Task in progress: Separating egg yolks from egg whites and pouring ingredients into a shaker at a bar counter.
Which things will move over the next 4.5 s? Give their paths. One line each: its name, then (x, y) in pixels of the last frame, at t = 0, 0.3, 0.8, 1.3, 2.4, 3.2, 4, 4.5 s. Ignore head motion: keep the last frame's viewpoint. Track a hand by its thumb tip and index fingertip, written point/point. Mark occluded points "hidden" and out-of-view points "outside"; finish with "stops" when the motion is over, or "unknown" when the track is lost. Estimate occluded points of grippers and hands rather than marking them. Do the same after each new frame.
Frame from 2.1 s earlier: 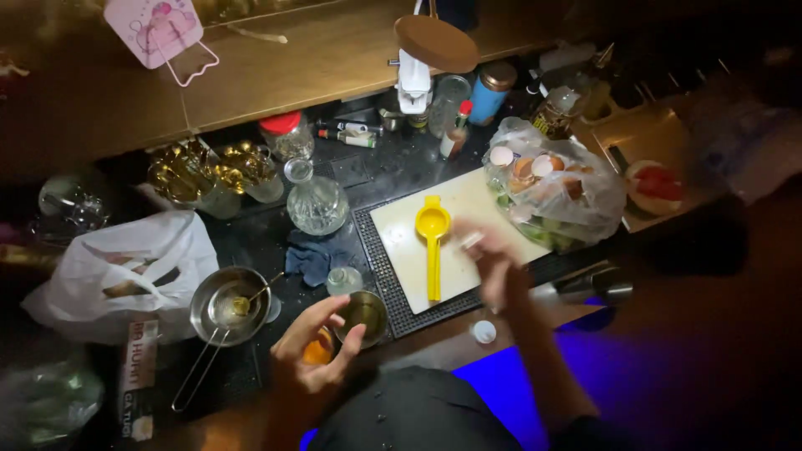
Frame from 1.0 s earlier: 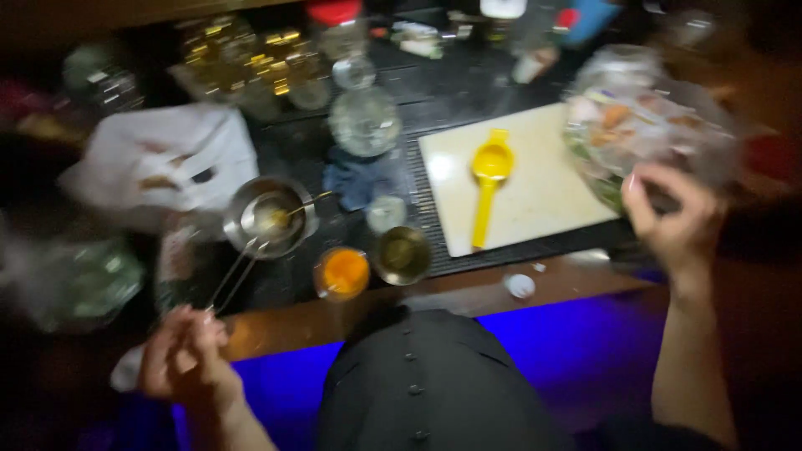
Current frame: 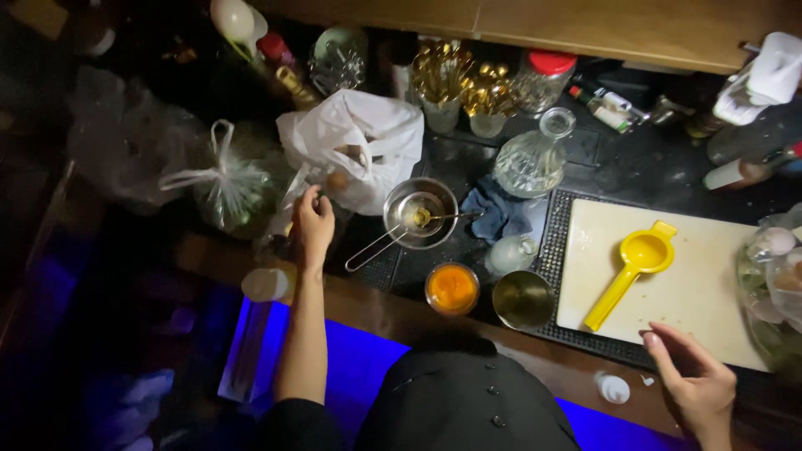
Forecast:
brown egg: (336, 180) (325, 189) (321, 182) (441, 233) (560, 291) (533, 287) (518, 287) (518, 289)
left hand: (328, 200)/(320, 188) (335, 193)/(328, 186) (331, 187)/(320, 182) (441, 257)/(426, 225) (508, 328)/(507, 296) (519, 286)/(520, 274) (513, 296)/(509, 277) (514, 301)/(513, 276)
right hand: (651, 341)/(654, 328) (636, 339)/(639, 327) (620, 342)/(623, 327) (577, 355)/(580, 329) (549, 284)/(570, 273) (544, 295)/(524, 275) (521, 301)/(519, 273) (517, 305)/(525, 277)

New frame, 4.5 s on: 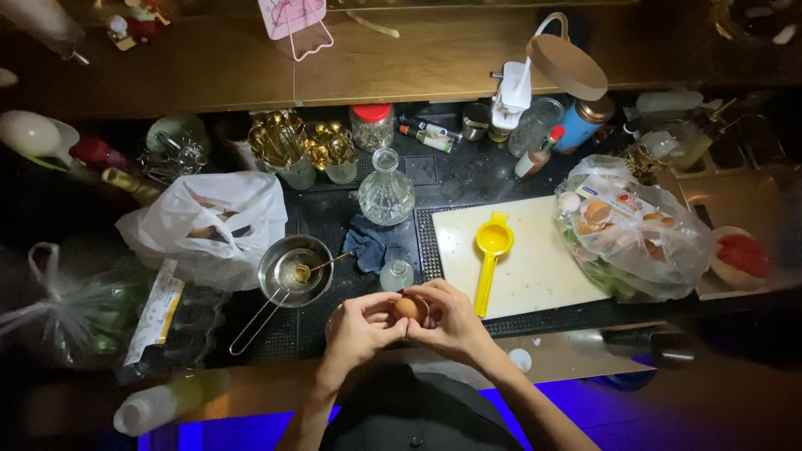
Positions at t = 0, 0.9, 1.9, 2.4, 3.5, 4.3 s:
brown egg: (406, 308) (407, 310) (414, 311) (405, 315) (412, 314) (445, 306)
left hand: (406, 320)/(401, 298) (407, 322)/(399, 302) (398, 321)/(403, 303) (389, 322)/(405, 306) (396, 325)/(394, 303) (386, 325)/(381, 300)
right hand: (408, 324)/(408, 295) (410, 322)/(412, 298) (428, 322)/(424, 296) (439, 318)/(433, 299) (431, 321)/(421, 300) (463, 314)/(451, 283)

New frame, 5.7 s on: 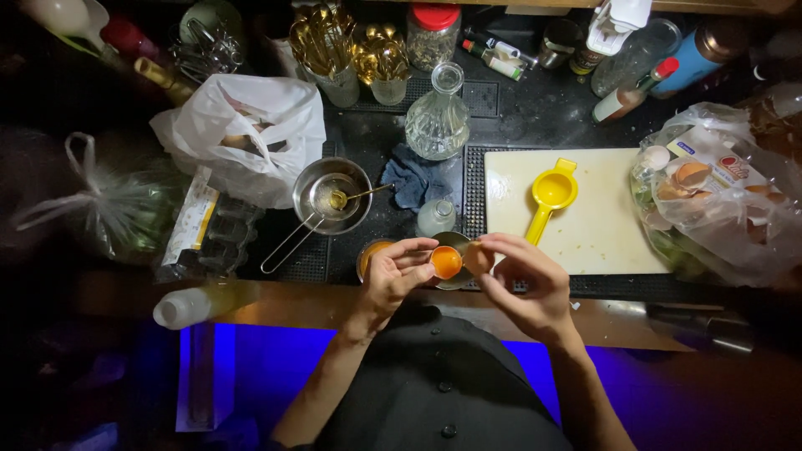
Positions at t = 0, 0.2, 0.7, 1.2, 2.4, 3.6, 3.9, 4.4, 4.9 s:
brown egg: (447, 262) (443, 259) (435, 254) (446, 256) (477, 259) (486, 259) (487, 260) (453, 259) (379, 263)
left hand: (430, 267)/(437, 245) (428, 267)/(432, 242) (424, 265)/(425, 239) (429, 269)/(429, 241) (424, 268)/(414, 240) (437, 270)/(428, 243) (436, 270)/(425, 244) (424, 270)/(428, 242) (372, 276)/(361, 253)
right hand: (482, 278)/(482, 244) (483, 273)/(483, 243) (489, 266)/(492, 244) (472, 267)/(466, 250) (498, 263)/(486, 244) (511, 262)/(497, 240) (512, 263)/(499, 241) (478, 261)/(466, 238) (399, 272)/(395, 248)

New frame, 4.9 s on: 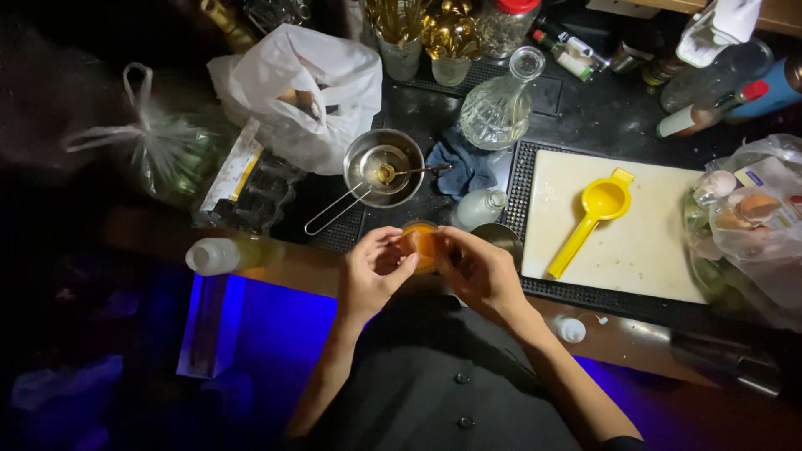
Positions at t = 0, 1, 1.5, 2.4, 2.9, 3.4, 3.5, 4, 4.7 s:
brown egg: (422, 246) (520, 217) outside hidden hidden hidden hidden hidden hidden
clear plastic egg carton with label: (248, 180) (248, 180) (248, 180) (248, 180) (248, 180) (222, 187) (235, 187) (264, 194) (260, 191)
left hand: (414, 257)/(405, 233) (492, 238)/(487, 200) (446, 232)/(443, 202) (447, 290)/(447, 267) (291, 347)/(287, 332) (208, 217)/(170, 189) (227, 206)/(178, 164) (226, 211)/(224, 192) (294, 295)/(294, 289)
right hand: (442, 258)/(442, 233) (556, 234)/(541, 214) outside (645, 349)/(662, 331) (602, 331)/(593, 316) (458, 335)/(449, 327) (375, 316)/(374, 306) (343, 289)/(351, 281) (460, 253)/(523, 241)

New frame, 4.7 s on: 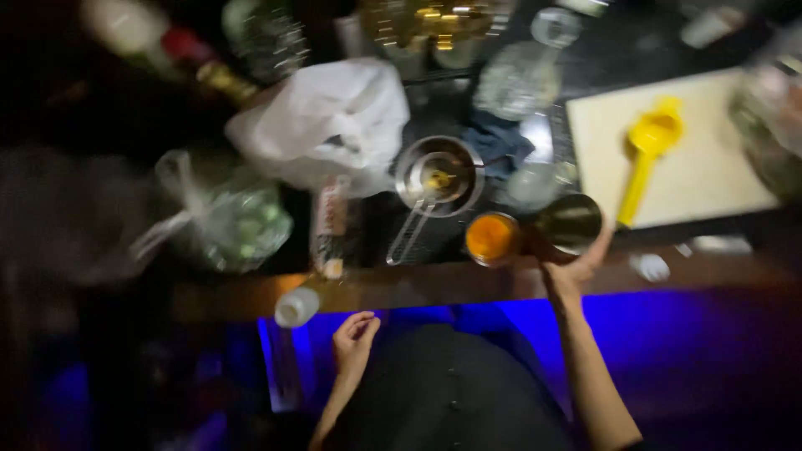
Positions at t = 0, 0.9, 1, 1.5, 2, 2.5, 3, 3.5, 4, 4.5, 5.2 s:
metal shaker tin: (568, 227) (586, 271) (586, 282) (573, 289) (628, 259) (644, 245) (641, 243) (651, 245) (673, 243) (695, 243) (710, 256)
translucent plastic bottle: (301, 306) (307, 325) (334, 333) (482, 325) (512, 298) (512, 289) (518, 290) (518, 292) (519, 292) (523, 300) (530, 310)
left hand: (374, 321)/(371, 315) (326, 302)/(287, 311) (354, 308)/(311, 313) (501, 325)/(461, 280) (528, 308)/(499, 256) (522, 308)/(498, 250) (527, 311)/(502, 251) (527, 311)/(502, 253) (528, 313)/(504, 253) (528, 306)/(511, 251) (534, 301)/(528, 253)
right hand: (536, 238)/(602, 210) (549, 288)/(619, 242) (543, 300)/(614, 251) (557, 303)/(588, 272) (592, 276)/(621, 268) (593, 268)/(613, 266) (588, 267)/(605, 263) (600, 281)/(609, 271) (599, 288)/(613, 286) (606, 341)/(607, 316) (621, 353)/(602, 335)

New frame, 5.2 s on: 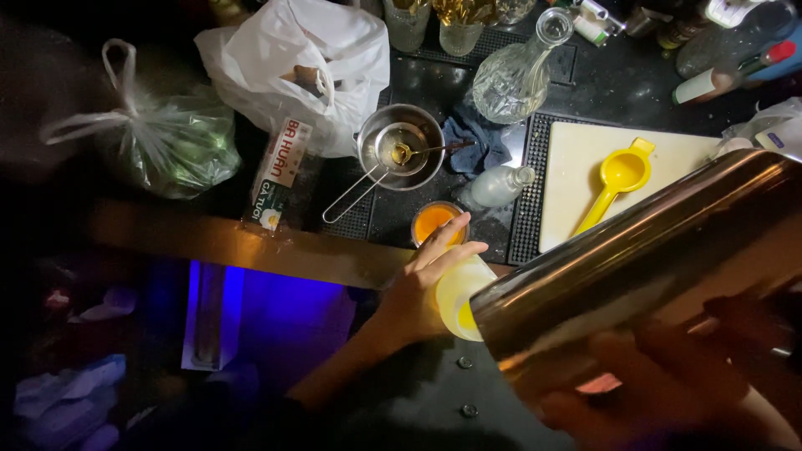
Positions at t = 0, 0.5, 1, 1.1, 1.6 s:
metal shaker tin: (645, 278) (580, 281) (548, 246) (533, 248) (510, 255)
translucent plastic bottle: (466, 298) (469, 302) (364, 286) (351, 275) (324, 231)
left hand: (474, 295)/(480, 245) (471, 292)/(477, 250) (396, 295)/(374, 252) (379, 283)/(352, 243) (355, 233)/(325, 209)
right hand: (541, 358)/(527, 331) (530, 325)/(604, 217) (515, 267)/(562, 221) (502, 272)/(547, 226) (482, 272)/(530, 229)

